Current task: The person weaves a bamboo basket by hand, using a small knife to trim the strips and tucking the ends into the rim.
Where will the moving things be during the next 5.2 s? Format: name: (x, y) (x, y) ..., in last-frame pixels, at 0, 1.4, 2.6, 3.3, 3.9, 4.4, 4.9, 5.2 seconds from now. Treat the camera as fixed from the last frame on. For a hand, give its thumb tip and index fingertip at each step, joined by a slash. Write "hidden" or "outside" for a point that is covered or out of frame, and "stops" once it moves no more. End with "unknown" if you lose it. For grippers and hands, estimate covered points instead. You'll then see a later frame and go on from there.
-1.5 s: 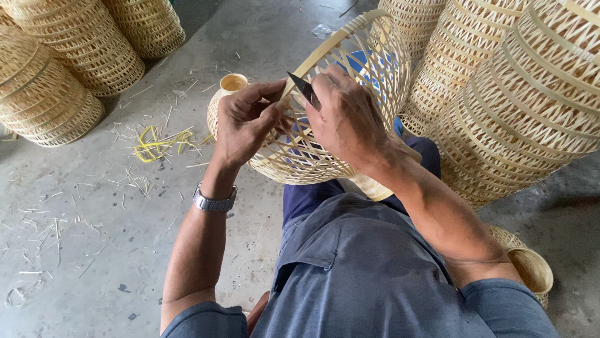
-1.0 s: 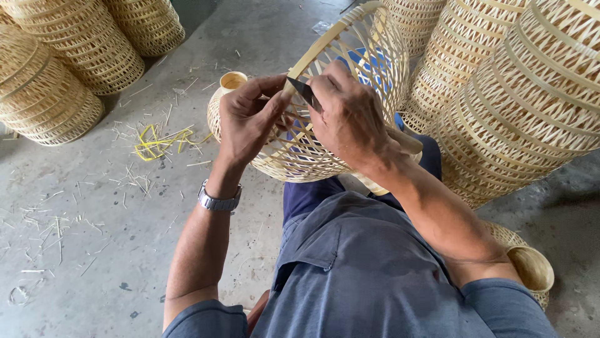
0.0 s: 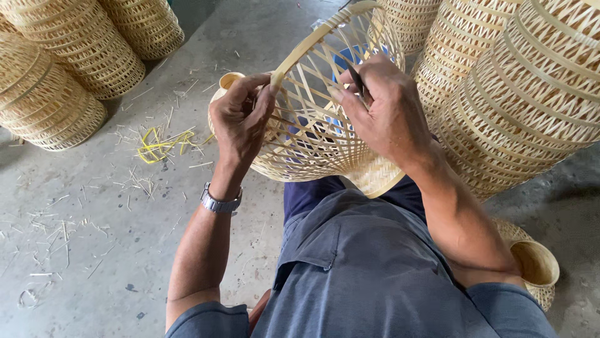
small knife with wooden handle: (380, 103) (364, 109) (366, 138) (370, 146) (368, 145) (369, 150) (364, 149) (361, 146)
right hand: (336, 92)/(349, 86) (326, 103)/(325, 73) (334, 131)/(340, 94) (339, 131)/(344, 120) (337, 133)/(347, 127) (336, 135)/(342, 123) (323, 134)/(333, 123) (325, 135)/(332, 119)

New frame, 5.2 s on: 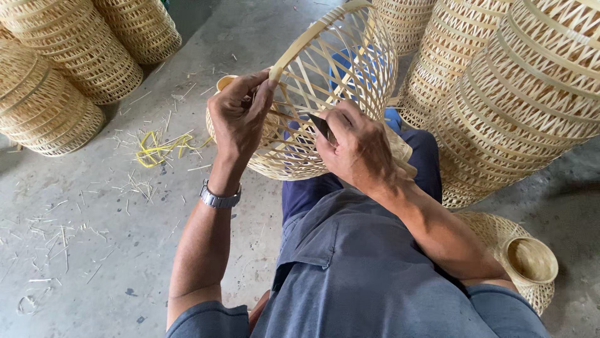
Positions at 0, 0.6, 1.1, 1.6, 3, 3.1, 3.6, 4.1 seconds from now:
open-weave bamboo basket with narrow neck: (328, 94) (318, 93) (316, 84) (345, 82) (348, 90) stops
small knife with wooden handle: (354, 144) (363, 134) (436, 173) (442, 144) (454, 143) stops
left hand: (271, 83)/(269, 72) (260, 78)/(259, 65) (210, 75)/(215, 65) (230, 76)/(250, 77) (304, 119)/(291, 102) (305, 119)/(291, 99) (302, 117)/(286, 105) (310, 121)/(291, 101)
right hand: (319, 134)/(325, 118) (332, 119)/(343, 114) (415, 142)/(418, 146) (417, 119)/(421, 125) (429, 117)/(432, 120) (429, 119)/(432, 126) (427, 121)/(427, 118) (425, 120)/(427, 125)

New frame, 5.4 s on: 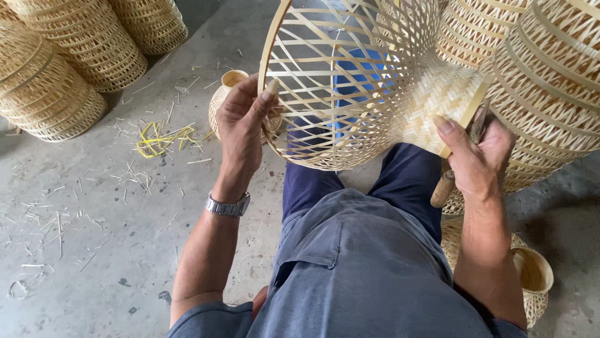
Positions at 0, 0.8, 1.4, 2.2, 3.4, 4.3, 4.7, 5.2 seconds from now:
open-weave bamboo basket with narrow neck: (364, 83) (366, 89) (383, 116) (375, 110) (375, 110) (373, 105) (368, 103) (359, 108)
small knife with wooden handle: (463, 155) (463, 165) (480, 208) (423, 158) (423, 160) (415, 162) (408, 155) (404, 152)
left hand: (268, 95)/(268, 77) (272, 75)/(279, 66) (303, 89)/(308, 82) (307, 87)/(308, 81) (320, 96)/(313, 82) (321, 95)/(315, 91) (320, 101)/(319, 91) (312, 104)/(309, 96)
right hand: (442, 121)/(444, 124) (442, 139)/(446, 141) (459, 161)/(473, 175) (369, 144)/(380, 129) (378, 145)/(373, 130) (376, 133)/(376, 131) (373, 134)/(374, 123) (360, 142)/(362, 123)

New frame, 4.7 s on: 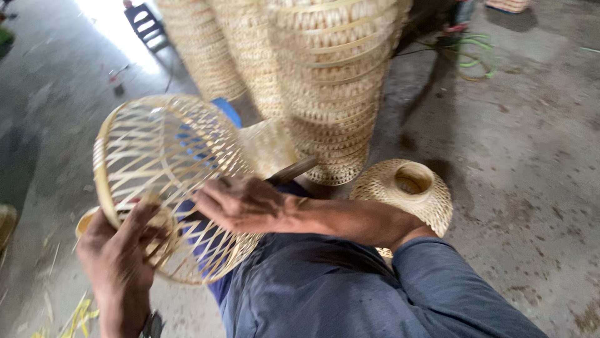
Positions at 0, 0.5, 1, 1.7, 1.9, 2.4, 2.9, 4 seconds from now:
small knife with wooden handle: (251, 190) (247, 190) (264, 185) (225, 203) (222, 208) (225, 211) (226, 209) (288, 147)
left hand: (143, 208)/(139, 199) (144, 212)/(137, 207) (134, 194)/(130, 183) (144, 202)/(139, 199) (145, 209)/(142, 206) (106, 218)/(131, 199) (119, 218)/(137, 206) (120, 225)/(121, 213)
right hand: (212, 196)/(205, 189) (206, 210)/(195, 196) (217, 191)/(205, 178) (184, 212)/(181, 196) (179, 216)/(176, 202) (183, 229)/(180, 215) (178, 230)/(182, 213) (255, 149)/(271, 140)

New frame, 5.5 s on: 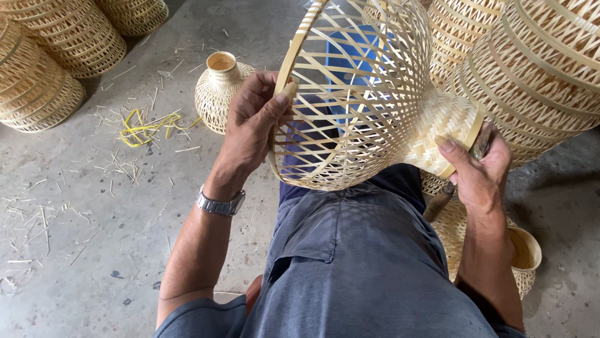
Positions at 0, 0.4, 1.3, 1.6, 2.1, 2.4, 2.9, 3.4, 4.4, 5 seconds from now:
open-weave bamboo basket with narrow neck: (370, 99) (367, 100) (364, 101) (361, 99) (362, 94) (358, 95) (359, 96) (361, 95) (360, 93) (354, 91)
small knife with wooden handle: (464, 169) (460, 169) (459, 171) (476, 174) (387, 153) (384, 153) (376, 155) (375, 153) (390, 151) (398, 147)
left hand: (285, 93)/(286, 81) (300, 119)/(290, 90) (292, 111)/(291, 89) (290, 109)/(292, 87) (296, 103)/(298, 79) (295, 103)/(296, 80) (295, 107)/(296, 82) (294, 106)/(295, 81) (291, 104)/(294, 82) (286, 102)/(289, 78)
right hand: (445, 142)/(450, 141) (443, 145)/(450, 139) (440, 145)/(449, 135) (453, 133)/(474, 132) (346, 147)/(354, 123) (342, 145)/(351, 120) (332, 147)/(335, 122) (333, 147)/(336, 124) (350, 142)/(354, 118) (356, 137)/(373, 121)

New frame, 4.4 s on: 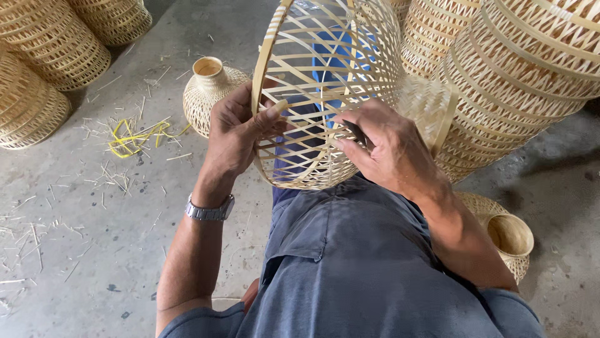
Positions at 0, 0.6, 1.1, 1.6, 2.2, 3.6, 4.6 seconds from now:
open-weave bamboo basket with narrow neck: (345, 94) (339, 92) (339, 92) (339, 93) (333, 93) (353, 76) (329, 92)
small knife with wooden handle: (378, 150) (386, 146) (386, 147) (384, 145) (457, 126) (449, 155) (426, 166)
left hand: (276, 109)/(278, 87) (271, 108)/(273, 82) (274, 109)/(274, 84) (272, 112)/(272, 81) (260, 106)/(256, 74) (253, 107)/(249, 80) (242, 112)/(239, 95)
right hand: (338, 144)/(340, 120) (344, 137)/(359, 121) (331, 136)/(348, 120) (343, 138)/(348, 109) (422, 110)/(449, 114) (424, 122)/(433, 144) (402, 138)/(404, 140)

